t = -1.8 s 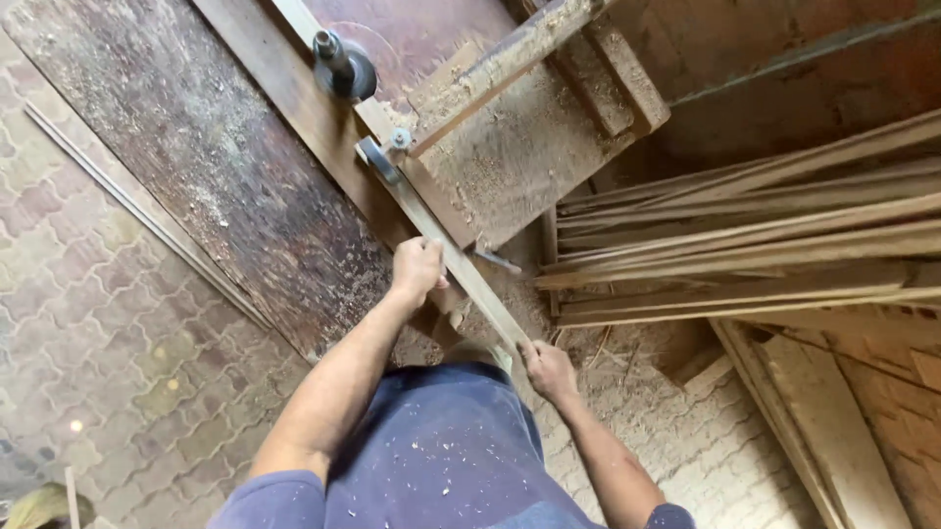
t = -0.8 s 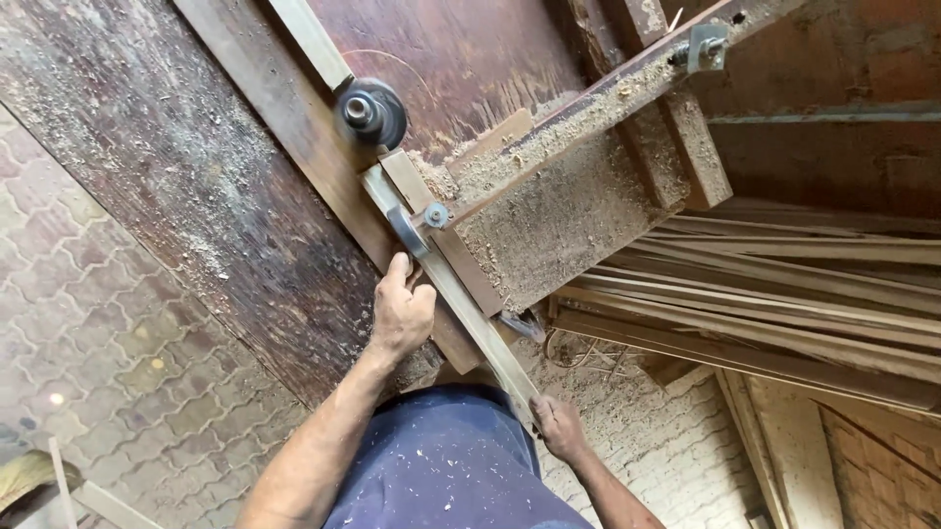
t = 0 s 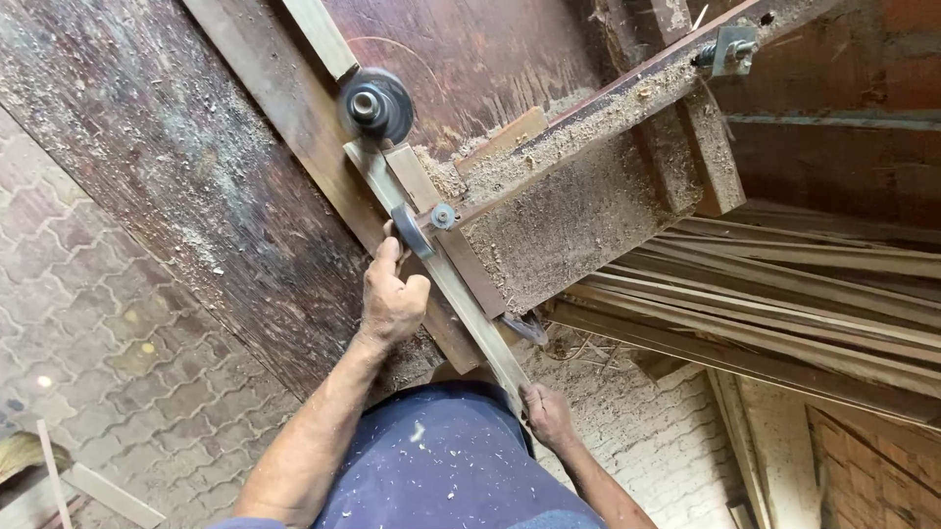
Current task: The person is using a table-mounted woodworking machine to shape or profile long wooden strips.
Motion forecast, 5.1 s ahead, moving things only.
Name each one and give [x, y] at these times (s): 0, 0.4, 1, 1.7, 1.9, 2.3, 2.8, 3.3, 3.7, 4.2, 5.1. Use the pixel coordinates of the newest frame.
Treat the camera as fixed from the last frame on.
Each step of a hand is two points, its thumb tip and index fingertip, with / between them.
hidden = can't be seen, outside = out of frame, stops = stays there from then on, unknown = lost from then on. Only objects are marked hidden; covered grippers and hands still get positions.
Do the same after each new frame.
pale wooden strip: [462, 301] [461, 298] [460, 291] [452, 275] [447, 274] [436, 272] [425, 261] [365, 181] [386, 164] [346, 121] [319, 76]
left hand: [411, 278]/[419, 253] [431, 307]/[428, 305] [425, 296]/[427, 285] [418, 282]/[401, 215] [412, 280]/[395, 214] [398, 274]/[381, 209] [171, 164]/[207, 187] outside outside outside outside
right hand: [525, 387]/[528, 410] [527, 389]/[529, 413] [520, 381]/[523, 406] [515, 370]/[516, 393] [511, 366]/[512, 388] [502, 362]/[503, 390] [485, 354]/[489, 385] [472, 350]/[473, 383] [524, 352]/[503, 360] [478, 347]/[455, 347] [458, 309]/[433, 309]

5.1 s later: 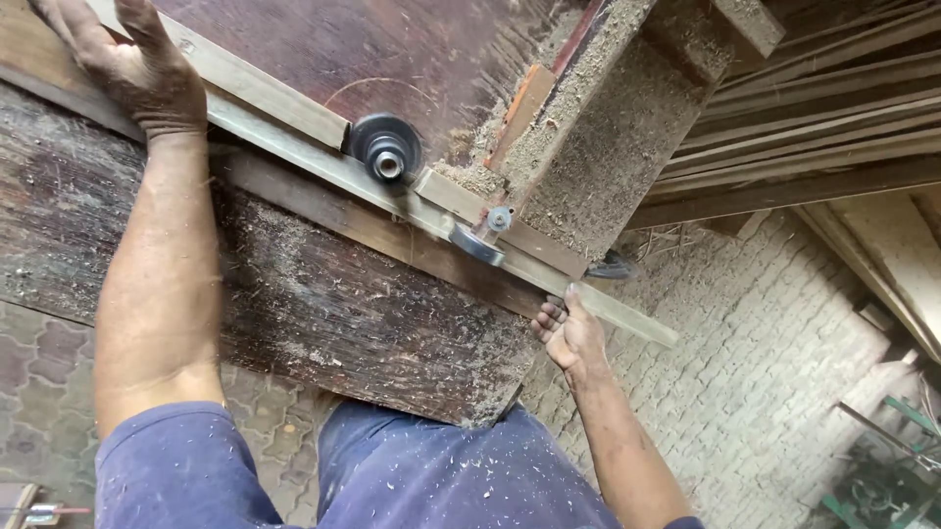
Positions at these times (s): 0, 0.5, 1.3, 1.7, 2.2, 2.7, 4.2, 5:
pale wooden strip: [376, 191] [368, 183] [388, 179] [374, 178] [337, 159] [302, 128] [210, 92] [233, 78]
left hand: [135, 11]/outside outside [203, 17]/[110, 22] outside/[68, 6] outside [214, 22]/[123, 21] [264, 49]/[253, 64] [262, 14]/[209, 14]
right hand: [576, 289]/[556, 300] [564, 281]/[546, 289] [573, 278]/[553, 286] [573, 286]/[561, 290] [554, 267]/[538, 269] [531, 253]/[512, 255] [525, 240]/[509, 246] [541, 255]/[523, 252]

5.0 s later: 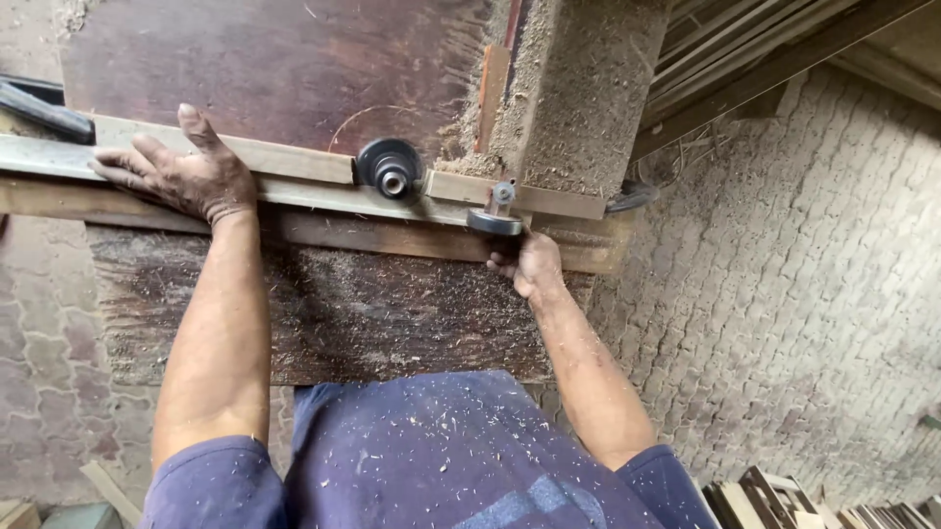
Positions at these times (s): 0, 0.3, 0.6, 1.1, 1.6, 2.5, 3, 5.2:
pale wooden strip: [184, 173] [181, 176] [162, 171] [144, 166] [188, 192] [163, 173] [138, 173] [80, 162]
left hand: [184, 112]/[158, 126] [183, 112]/[144, 125] [190, 113]/[164, 126] [180, 111]/[168, 126] [194, 182]/[77, 153] [10, 173]/outside outside unknown
right hand: [519, 224]/[505, 227] [509, 230]/[499, 228] [514, 233]/[494, 222] [329, 231]/[317, 237] [349, 201]/[334, 214] [267, 180]/[267, 189] [243, 181]/[238, 195] [212, 171]/[213, 193]

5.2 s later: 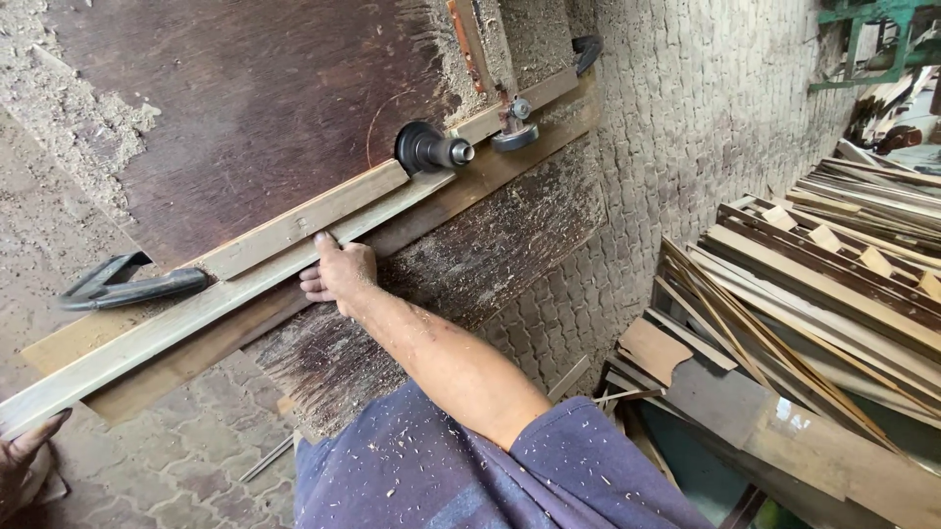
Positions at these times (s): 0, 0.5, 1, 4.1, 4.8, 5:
pale wooden strip: [228, 297] [167, 337] [262, 406] [487, 390] stops
brown wooden strip: hidden hidden hidden outside [692, 222] [707, 219]
right hand: [329, 233]/[329, 255] [253, 278]/[262, 299] [313, 481]/[307, 479] outside [788, 222]/[772, 245] [741, 251]/[710, 259]

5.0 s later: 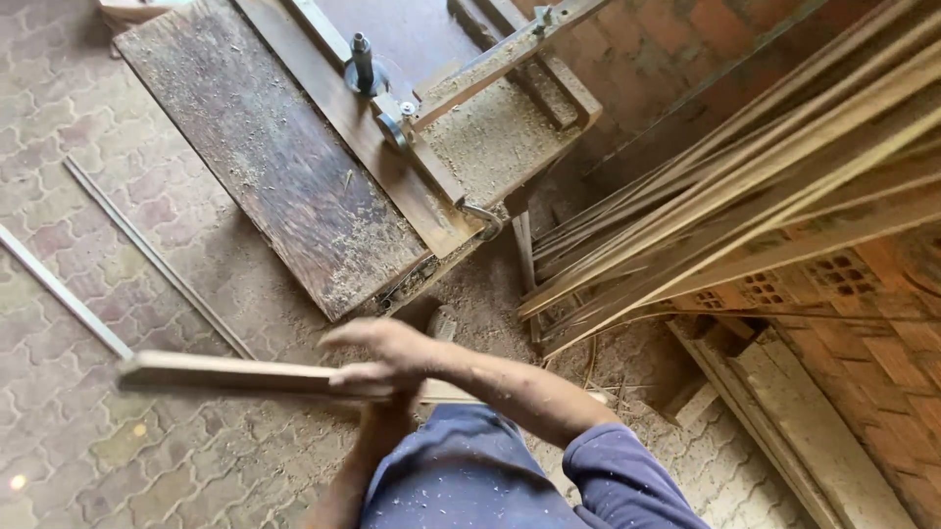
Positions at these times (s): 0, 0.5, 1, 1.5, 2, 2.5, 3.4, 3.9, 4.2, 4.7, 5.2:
brown wooden strip: [375, 385] [442, 345] [536, 351] [530, 305] [525, 303] [513, 280] [503, 263] [496, 267] [490, 257] [480, 233] [475, 228]
left hand: [424, 380]/[419, 359] [448, 338]/[446, 347] [527, 331]/[530, 341] [516, 277]/[518, 288] [485, 251]/[478, 261] [466, 218]/[462, 220] [467, 190]/[449, 204] [483, 226]/[458, 242] [477, 218]/[453, 234] [469, 180]/[450, 182] [461, 186]/[437, 196]
right hand: [338, 376]/[325, 339] [439, 299]/[446, 274] [596, 411]/[604, 433] [584, 366]/[593, 389] [578, 367]/[582, 392] [576, 357]/[582, 382] [572, 351]/[584, 377] [571, 347]/[586, 373] [565, 342]/[581, 367] [551, 324]/[562, 349] [541, 310]/[551, 337]

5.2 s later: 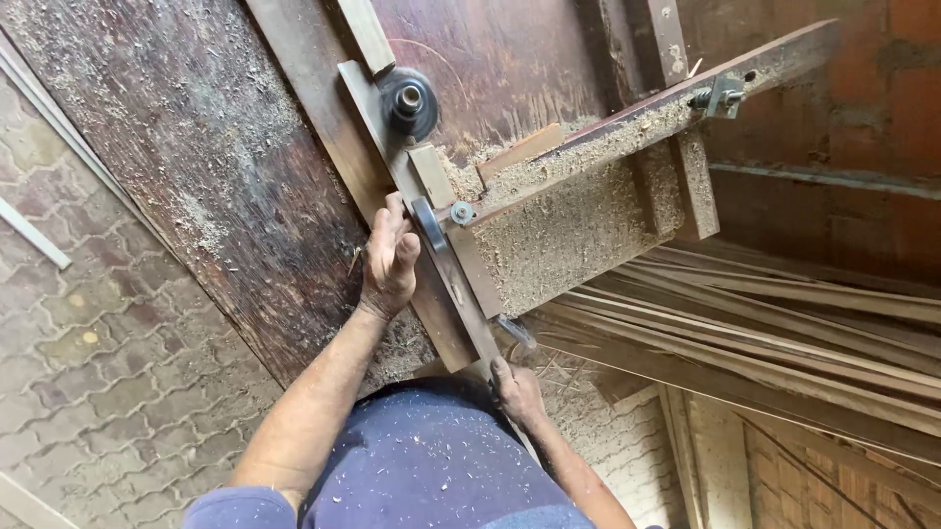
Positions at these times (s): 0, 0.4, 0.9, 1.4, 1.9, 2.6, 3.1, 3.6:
brown wooden strip: [440, 247] [437, 244] [391, 178] [380, 144] [358, 125] [342, 67] [327, 20] [328, 8]
left hand: [414, 236]/[386, 198] [306, 178]/[332, 169] outside outside outside outside outside outside
right hand: [496, 361]/[497, 394] [490, 350]/[488, 385] [478, 346]/[475, 380] [479, 316]/[478, 337] [435, 299]/[414, 296] [436, 271]/[415, 270] [432, 242]/[408, 241] [423, 217]/[407, 213]

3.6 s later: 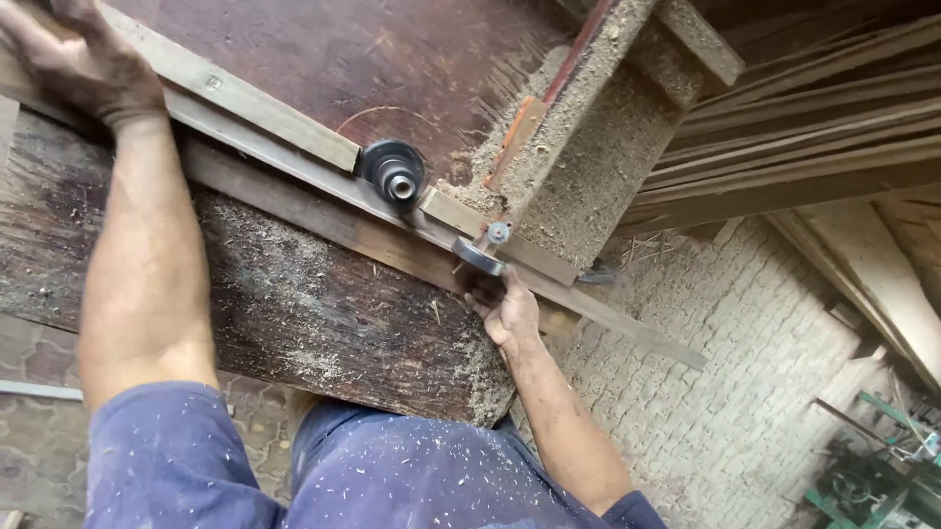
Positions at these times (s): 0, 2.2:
right hand: [510, 267]/[495, 267] [552, 255]/[538, 275]

